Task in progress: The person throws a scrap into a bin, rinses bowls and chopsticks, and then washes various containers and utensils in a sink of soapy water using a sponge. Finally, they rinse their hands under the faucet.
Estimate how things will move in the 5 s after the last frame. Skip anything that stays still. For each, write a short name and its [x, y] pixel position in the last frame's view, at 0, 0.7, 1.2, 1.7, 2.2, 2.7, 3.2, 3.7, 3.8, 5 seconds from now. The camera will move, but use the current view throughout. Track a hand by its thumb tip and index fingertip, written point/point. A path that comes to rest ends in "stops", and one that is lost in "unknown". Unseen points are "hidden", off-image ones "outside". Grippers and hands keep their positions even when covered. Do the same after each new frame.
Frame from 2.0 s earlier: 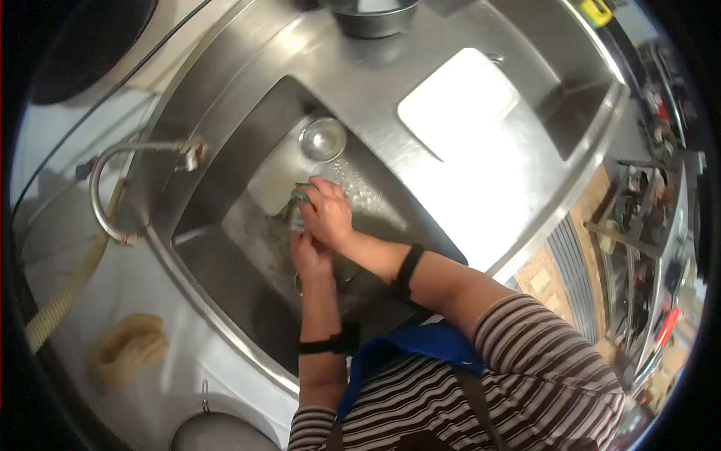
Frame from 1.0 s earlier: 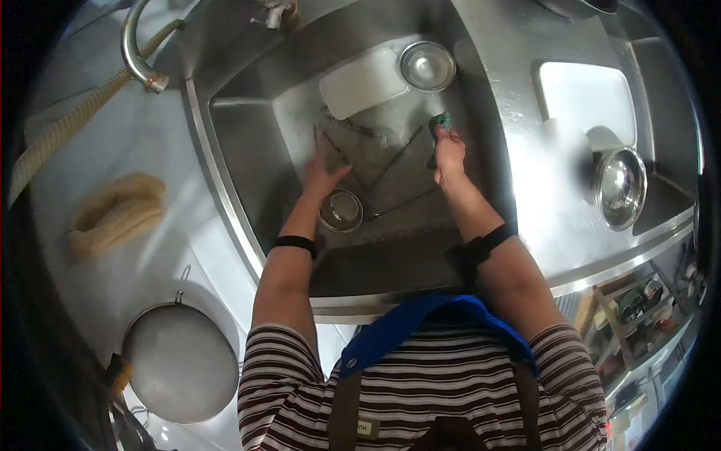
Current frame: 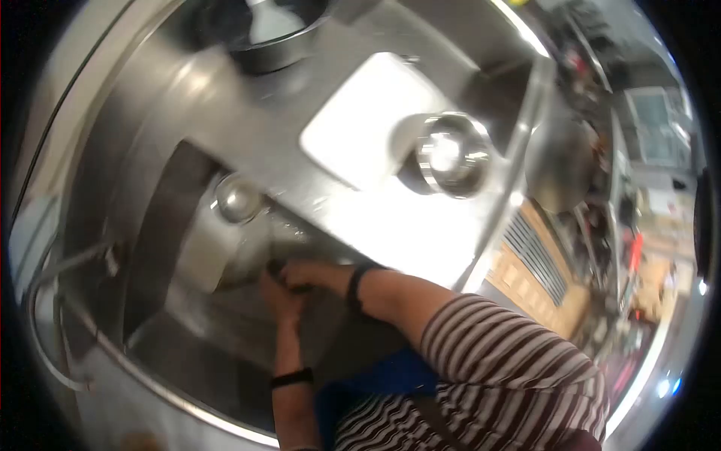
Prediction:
green scouring sponge: hidden hidden hidden [271, 272] [276, 254] [266, 252] [292, 251] [301, 243] [296, 237] hidden
steel bowl: [286, 276] hidden hidden [258, 296] [270, 293] [285, 292] [483, 152] [469, 149] stops
left hand: [314, 285]/[280, 262] [308, 286]/[275, 265] [293, 291]/[261, 274] [260, 303]/[265, 297] [266, 318]/[259, 303] [277, 304]/[270, 293] [483, 220]/[497, 206] [252, 237]/[245, 224] [253, 229]/[251, 216] [326, 285]/[289, 259]
right hand: [289, 284]/[285, 280] [284, 276]/[284, 274] [290, 269]/[287, 257] [275, 283]/[267, 276] [269, 255]/[267, 260] [266, 260]/[266, 260] [288, 257]/[286, 256] [303, 241]/[299, 244] [299, 239]/[297, 238] [296, 270]/[297, 271]

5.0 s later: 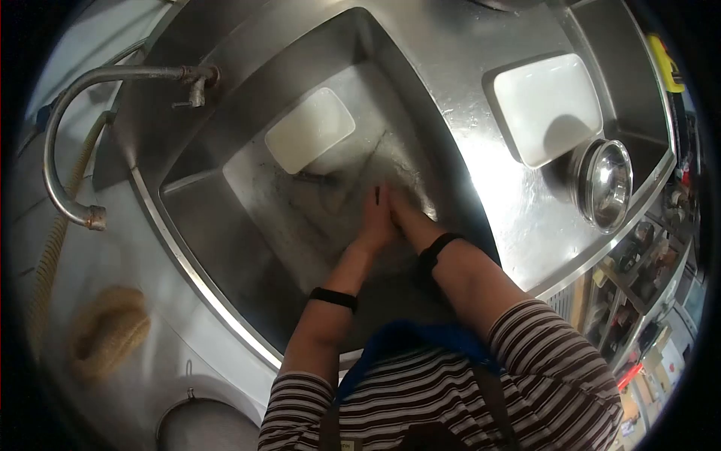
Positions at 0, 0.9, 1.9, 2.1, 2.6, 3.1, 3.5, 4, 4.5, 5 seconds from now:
green scouring sponge: hidden [411, 177] [380, 176] [364, 179] [357, 196] [387, 163] [350, 180] [388, 140] [364, 172] [386, 161]
steel bowl: hidden [369, 215] [380, 192] [382, 182] [370, 183] [348, 186] [372, 191] [360, 161] [340, 166] [354, 191]
left hand: [404, 223]/[386, 178] [369, 223]/[345, 195] [370, 180]/[360, 172] [356, 182]/[368, 179] [353, 184]/[360, 179] [337, 200]/[324, 177] [369, 208]/[356, 184] [344, 182]/[329, 165] [356, 183]/[353, 174] [342, 211]/[341, 196]
right hand: [378, 192]/[377, 194] [402, 192]/[399, 180] [383, 187]/[383, 176] [366, 184]/[364, 177] [361, 204]/[360, 196] [392, 178]/[388, 165] [354, 185]/[348, 174] [395, 163]/[392, 150] [365, 177]/[366, 170] [375, 158]/[369, 156]

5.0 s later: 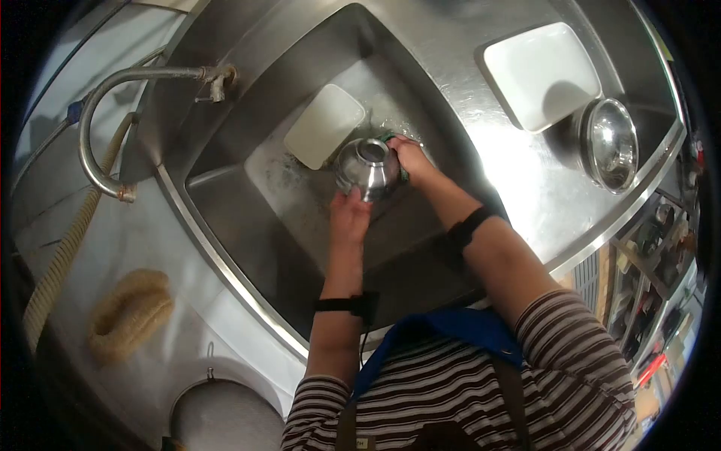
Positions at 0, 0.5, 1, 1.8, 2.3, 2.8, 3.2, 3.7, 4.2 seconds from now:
green scouring sponge: [398, 143] [405, 139] [357, 156] [392, 172] [420, 161] [402, 138] [355, 160] [386, 145] [385, 144]
steel bowl: [367, 169] [371, 157] [339, 160] [395, 180] [393, 167] [345, 170] [355, 168] [352, 152] [371, 167]
left hand: [357, 189]/[356, 176] [349, 170]/[355, 160] [334, 174]/[345, 165] [416, 194]/[374, 152] [400, 188]/[374, 153] [358, 183]/[355, 185] [376, 193]/[376, 182] [355, 167]/[348, 157] [378, 175]/[376, 168]
right hand: [387, 140]/[381, 140] [406, 139]/[405, 136] [369, 163]/[360, 151] [388, 170]/[387, 165] [417, 167]/[416, 164] [400, 149]/[399, 144] [358, 172]/[357, 162] [382, 147]/[378, 148] [390, 148]/[394, 148]

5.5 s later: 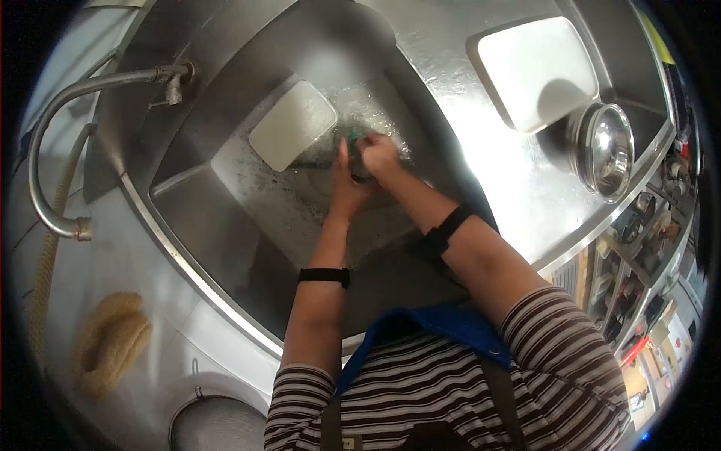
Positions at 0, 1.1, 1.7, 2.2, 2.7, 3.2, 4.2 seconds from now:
green scouring sponge: [355, 140] [400, 152] [366, 150] [375, 136] [305, 156] [353, 132] [329, 163]
steel bowl: [360, 161] [626, 184] [619, 158] stops
white rectangular tray: [293, 125] [293, 125] [293, 125] [300, 124] [302, 180] [349, 198] [298, 172]
left hand: [383, 180]/[351, 144] [611, 242]/[611, 238] [345, 121]/[334, 112] [272, 153]/[265, 157] [286, 195]/[276, 187] [322, 221]/[322, 195] [270, 192]/[281, 178]
right hand: [360, 138]/[364, 136] [406, 156]/[403, 152] [372, 156]/[374, 154] [372, 146]/[382, 135] [320, 170]/[310, 152] [346, 159]/[338, 145] [315, 192]/[313, 176]

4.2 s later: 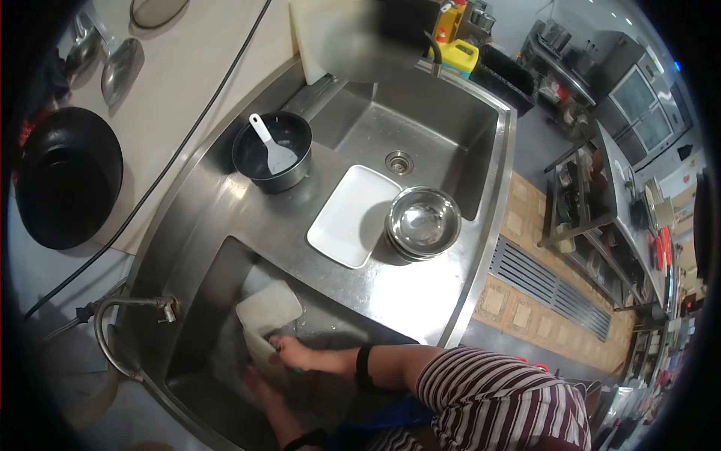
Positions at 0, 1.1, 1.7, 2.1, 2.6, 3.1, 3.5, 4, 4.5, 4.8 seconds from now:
green scouring sponge: [274, 341] [267, 332] [316, 338] [310, 345] [299, 324] [274, 340] [277, 330] [270, 327] [274, 378] [275, 358]
white rectangular tray: [264, 355] [272, 366] [302, 292] [341, 223] [332, 228] stops
white rectangular tray: [270, 308] [270, 308] [270, 308] [270, 308] [280, 312] [273, 337] [295, 354] [285, 360] [256, 361] [253, 353]
left hand: [248, 370]/[254, 361] [275, 383]/[265, 373] [296, 364]/[292, 352] [294, 274]/[301, 260] [258, 324]/[252, 321] [269, 351]/[263, 347] [276, 361]/[280, 353] [265, 379]/[272, 368] [236, 371]/[240, 365] [239, 370]/[245, 366]
right hand: [272, 360]/[268, 351] [265, 346]/[259, 335] [304, 314]/[306, 315] [298, 322]/[296, 323] [299, 323]/[301, 318] [277, 348]/[272, 338] [287, 341]/[277, 335] [284, 334]/[274, 331] [290, 389]/[278, 380] [267, 364]/[259, 355]

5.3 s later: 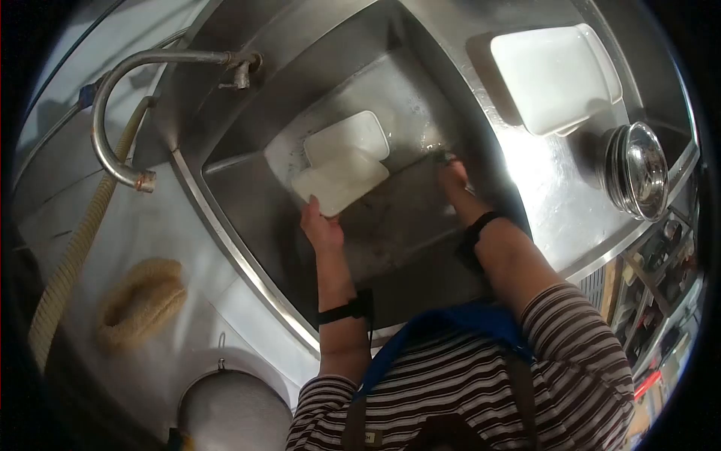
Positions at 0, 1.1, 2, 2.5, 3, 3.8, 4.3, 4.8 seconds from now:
green scouring sponge: [444, 159] [402, 187] [430, 206] [414, 168] [422, 143] [386, 208] [380, 211] [405, 162]
white rectangular tray: [340, 182] [397, 180] [567, 90] [578, 75] stops
white rectangular tray: [347, 139] [347, 139] [347, 139] [347, 139] [393, 139] [437, 197] [369, 193] [364, 152]
left hand: [311, 197]/[315, 190] [388, 220]/[382, 190] [531, 118]/[548, 117] [338, 124]/[330, 114] [377, 152]/[374, 150] [363, 200]/[383, 185] [324, 189]/[326, 173] [327, 178]/[338, 176]
right hand: [432, 160]/[439, 162] [408, 199]/[398, 174] [417, 155]/[414, 150] [415, 161]/[415, 156] [416, 145]/[420, 139] [400, 210]/[388, 198] [393, 221]/[385, 203] [388, 137]/[391, 138]

